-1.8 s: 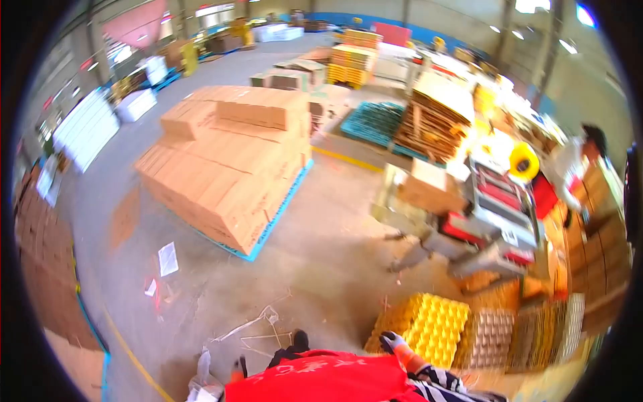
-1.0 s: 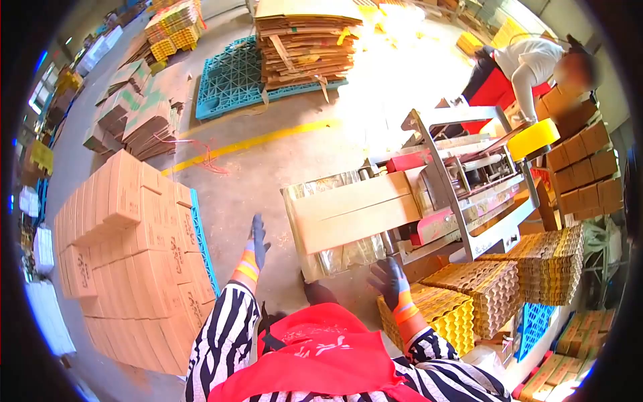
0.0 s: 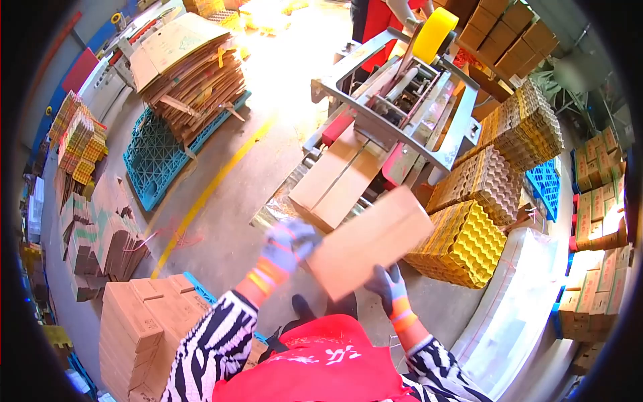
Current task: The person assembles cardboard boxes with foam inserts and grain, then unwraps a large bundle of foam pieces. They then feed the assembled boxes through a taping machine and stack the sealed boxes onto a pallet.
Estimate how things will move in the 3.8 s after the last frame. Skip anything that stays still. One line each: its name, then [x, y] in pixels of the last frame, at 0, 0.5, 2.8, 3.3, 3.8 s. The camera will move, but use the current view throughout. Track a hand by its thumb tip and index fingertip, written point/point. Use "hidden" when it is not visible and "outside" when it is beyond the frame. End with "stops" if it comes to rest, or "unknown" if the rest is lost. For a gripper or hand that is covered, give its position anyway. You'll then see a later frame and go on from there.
sealed brown cardboard box: [370, 242] [371, 234] [144, 398] [144, 398] hidden
sealed brown cardboard box: [339, 178] [335, 186] outside hidden hidden
sealed brown cardboard box: hidden hidden hidden [326, 197] [296, 224]
left hand: [315, 247]/[312, 225] [316, 208]/[303, 185] outside [251, 274]/[245, 262] [288, 254]/[273, 244]
right hand: [380, 270]/[379, 261] [395, 248]/[378, 241] [173, 386]/[176, 383] [351, 239]/[354, 230] [319, 231]/[322, 223]

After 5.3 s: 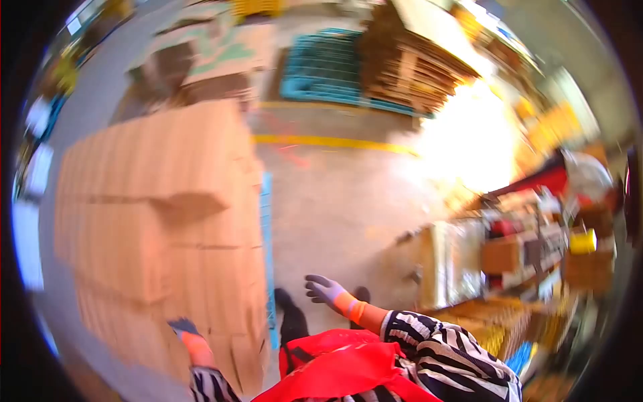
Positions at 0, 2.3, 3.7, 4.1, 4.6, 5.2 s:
sealed brown cardboard box: hidden [498, 258] [203, 286] [185, 261] [196, 258] [252, 269]
left hand: [189, 322]/[186, 315] [273, 303]/[271, 294] [217, 335]/[210, 328] [193, 305]/[187, 302] [188, 299]/[192, 291] [458, 245]/[451, 235]
right hand: [313, 285]/[308, 278] [387, 285]/[384, 278] [232, 313]/[239, 290] [212, 290]/[229, 268] [226, 291]/[239, 270] [497, 292]/[490, 285]

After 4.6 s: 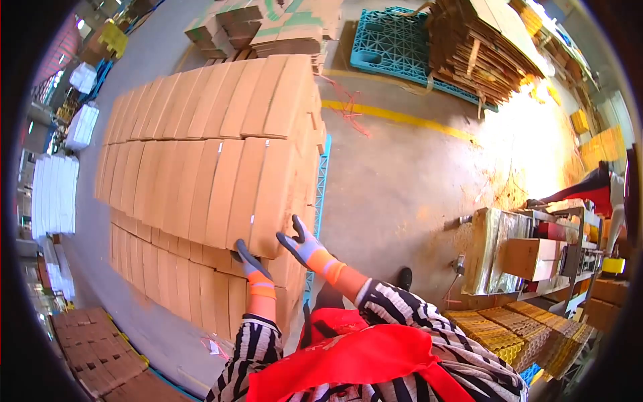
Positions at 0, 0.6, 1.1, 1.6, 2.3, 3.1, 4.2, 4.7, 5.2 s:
sealed brown cardboard box: [530, 258] [530, 258] [541, 273] [534, 295] [552, 314] [530, 306] [544, 319] [490, 387] outside
sealed brown cardboard box: hidden hidden hidden hidden hidden [542, 258] [533, 280] [502, 380] hidden
left hand: [238, 243]/[242, 237] [508, 235]/[503, 224] [521, 277]/[518, 260] [523, 294]/[528, 280] [512, 365]/[517, 363] [547, 252]/[547, 232] [528, 285]/[530, 261] outside/[462, 385] unknown
right hand: [283, 237]/[298, 219] [532, 293]/[527, 286] [534, 288]/[528, 282] [513, 314]/[505, 309] [528, 358]/[530, 334] [510, 315]/[504, 319] [520, 326]/[519, 321] [480, 401]/[486, 378] unknown

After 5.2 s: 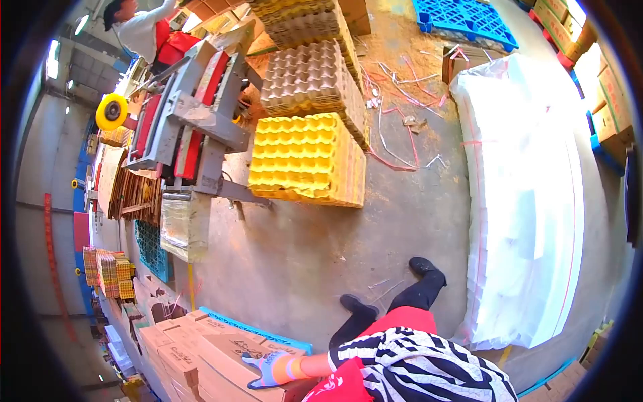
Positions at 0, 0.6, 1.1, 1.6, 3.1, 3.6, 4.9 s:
sealed brown cardboard box: [230, 330] [343, 365] outside outside outside outside outside
sealed brown cardboard box: hidden hidden hidden [165, 188] [165, 188] [165, 188] [166, 241]

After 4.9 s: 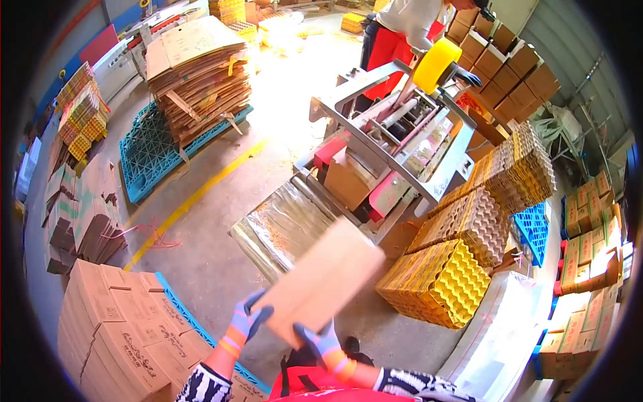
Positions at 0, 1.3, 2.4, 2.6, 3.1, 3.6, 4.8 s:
sealed brown cardboard box: [320, 281] [357, 322] outside outside outside outside outside
sealed brown cardboard box: [350, 181] [302, 316] outside outside outside hidden hidden
sealed brown cardboard box: hidden hidden [285, 234] [285, 234] [285, 234] [285, 234] [263, 301]
left hand: [275, 305]/[269, 289] [298, 344]/[272, 323] unknown
right hand: [300, 320]/[319, 300] [374, 351]/[378, 324] outside outside outside outside [285, 295]/[300, 277]

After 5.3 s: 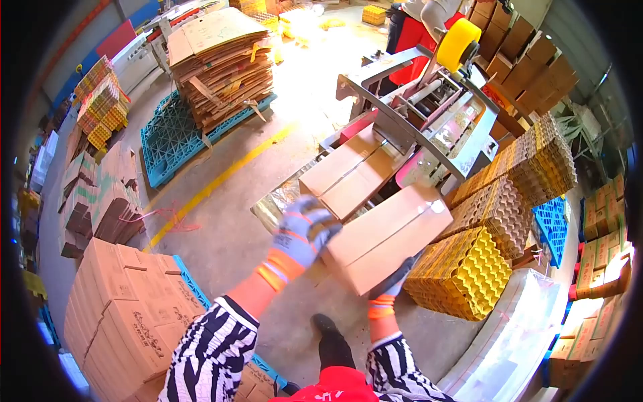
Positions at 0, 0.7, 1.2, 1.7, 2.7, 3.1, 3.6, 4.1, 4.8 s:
sealed brown cardboard box: [388, 237] [344, 316] outside outside hidden hidden hidden hidden hidden
sealed brown cardboard box: [349, 176] [268, 286] outside outside hidden hidden hidden hidden hidden
sealed brown cardboard box: hidden [365, 163] [365, 163] [365, 163] [365, 163] [308, 210] [366, 283] [370, 239] [311, 367]
sealed brown cardboard box: hidden hidden hidden hidden hidden [363, 176] [363, 176] [368, 171] outside
left hand: [330, 225]/[323, 211] [249, 331]/[238, 306] outside outside [204, 393]/[198, 381] [247, 229]/[244, 214] [318, 306]/[313, 279] [332, 174]/[325, 165] outside
right hand: [409, 264]/[417, 250] [367, 321]/[360, 311] outside outside [294, 346]/[304, 331] [318, 236]/[330, 232] [357, 318]/[373, 304] [389, 267]/[394, 258] outside/[299, 400]

